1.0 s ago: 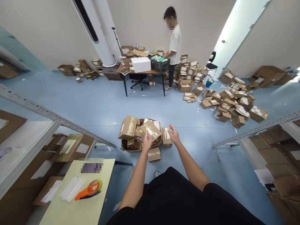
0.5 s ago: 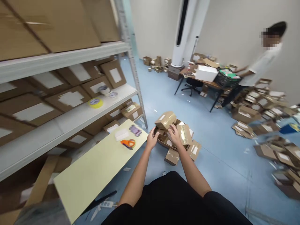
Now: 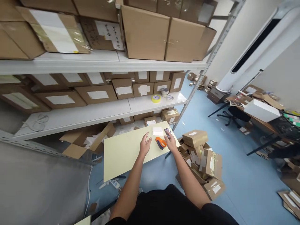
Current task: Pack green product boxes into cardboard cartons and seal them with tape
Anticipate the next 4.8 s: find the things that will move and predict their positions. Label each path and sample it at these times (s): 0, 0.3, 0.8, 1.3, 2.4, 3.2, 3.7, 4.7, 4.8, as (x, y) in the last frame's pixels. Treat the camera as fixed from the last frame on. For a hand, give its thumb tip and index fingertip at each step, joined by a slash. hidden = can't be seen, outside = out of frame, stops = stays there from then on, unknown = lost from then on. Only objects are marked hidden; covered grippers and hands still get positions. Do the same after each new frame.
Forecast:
orange tape dispenser: (161, 142) (161, 142) (159, 141) (159, 142) (141, 127) (146, 118) (144, 105) stops
left hand: (151, 137)/(149, 132) (145, 138)/(143, 134) (150, 145)/(150, 145) (154, 144)/(153, 146) (134, 123)/(137, 124) (133, 116)/(125, 105) (130, 118)/(123, 109) (121, 151)/(116, 145) (114, 162)/(108, 156)
right hand: (165, 136)/(165, 131) (158, 136)/(159, 130) (161, 141)/(161, 141) (160, 143)/(161, 141) (141, 130)/(143, 130) (145, 122)/(146, 121) (148, 109)/(146, 105) (133, 127)/(129, 122) (126, 135)/(122, 131)

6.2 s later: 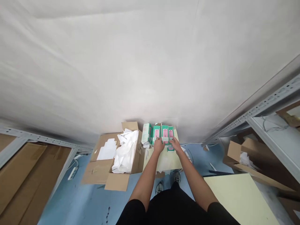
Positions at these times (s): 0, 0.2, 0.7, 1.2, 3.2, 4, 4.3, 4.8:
green product box: (165, 133) (166, 133) (166, 133) (182, 152) outside outside outside outside
left hand: (164, 142)/(162, 140) (164, 142)/(163, 139) (163, 143)/(164, 138) (177, 161)/(178, 154) outside outside outside outside
right hand: (169, 140)/(170, 136) (167, 138)/(166, 135) (167, 141)/(169, 135) (182, 162)/(185, 153) outside outside outside outside

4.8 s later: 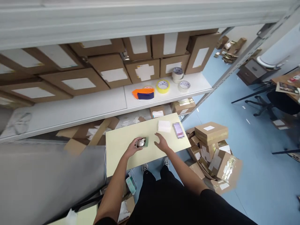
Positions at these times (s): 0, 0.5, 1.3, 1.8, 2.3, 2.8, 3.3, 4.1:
green product box: (142, 142) (142, 146) (135, 148) (134, 148) (130, 156) (122, 171) stops
white bottle with shiny lid: (141, 143) (140, 146) (133, 148) (130, 148) (120, 148) (117, 157) (120, 150) (122, 147)
left hand: (143, 148)/(141, 139) (133, 144)/(132, 139) (134, 154)/(132, 143) (134, 153)/(132, 143) unknown
right hand: (155, 142)/(154, 134) (142, 152)/(142, 142) (132, 151)/(133, 145) (130, 152)/(132, 146) (122, 147)/(128, 138) (115, 153)/(122, 142) (120, 165)/(132, 130) (120, 169)/(136, 130)

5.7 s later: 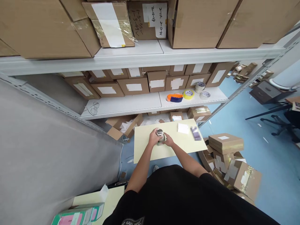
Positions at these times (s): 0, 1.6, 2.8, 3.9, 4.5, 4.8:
orange tape dispenser: (174, 98) (174, 98) (174, 98) (163, 111) (183, 134) (188, 139)
green product box: (161, 141) (144, 133) stops
white bottle with shiny lid: (160, 135) (143, 131) (143, 129) stops
left hand: (162, 137)/(160, 128) (143, 130)/(141, 127) (169, 117)/(167, 113) (145, 117)/(141, 114) (155, 121)/(154, 120) (158, 123)/(156, 121)
right hand: (162, 144)/(163, 132) (144, 136)/(143, 128) (182, 104)/(181, 99) (166, 115)/(165, 114) (185, 139)/(184, 139) (190, 143)/(189, 142)

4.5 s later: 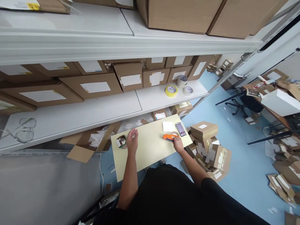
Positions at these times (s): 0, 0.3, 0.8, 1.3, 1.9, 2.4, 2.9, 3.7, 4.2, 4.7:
orange tape dispenser: (171, 136) (175, 140) (174, 140) (177, 141) stops
left hand: (137, 132)/(135, 129) (142, 133)/(138, 130) (155, 127)/(152, 124) (144, 136)/(140, 133) (103, 162)/(98, 157) (68, 205)/(59, 201) outside unknown
right hand: (173, 141)/(171, 141) (178, 143)/(177, 142) (179, 139)/(177, 136) (171, 124)/(170, 117) (133, 139)/(130, 130) (102, 163)/(95, 153) (89, 213)/(75, 208) unknown

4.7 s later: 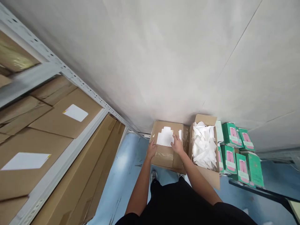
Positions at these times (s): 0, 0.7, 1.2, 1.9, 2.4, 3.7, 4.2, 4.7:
flattened cardboard carton with white label: (166, 144) (166, 145) (159, 160) outside outside outside outside outside
left hand: (158, 145)/(156, 139) (150, 146)/(151, 143) (140, 171)/(146, 161) outside/(205, 209) outside outside outside unknown
right hand: (173, 142)/(173, 135) (169, 161)/(173, 153) unknown

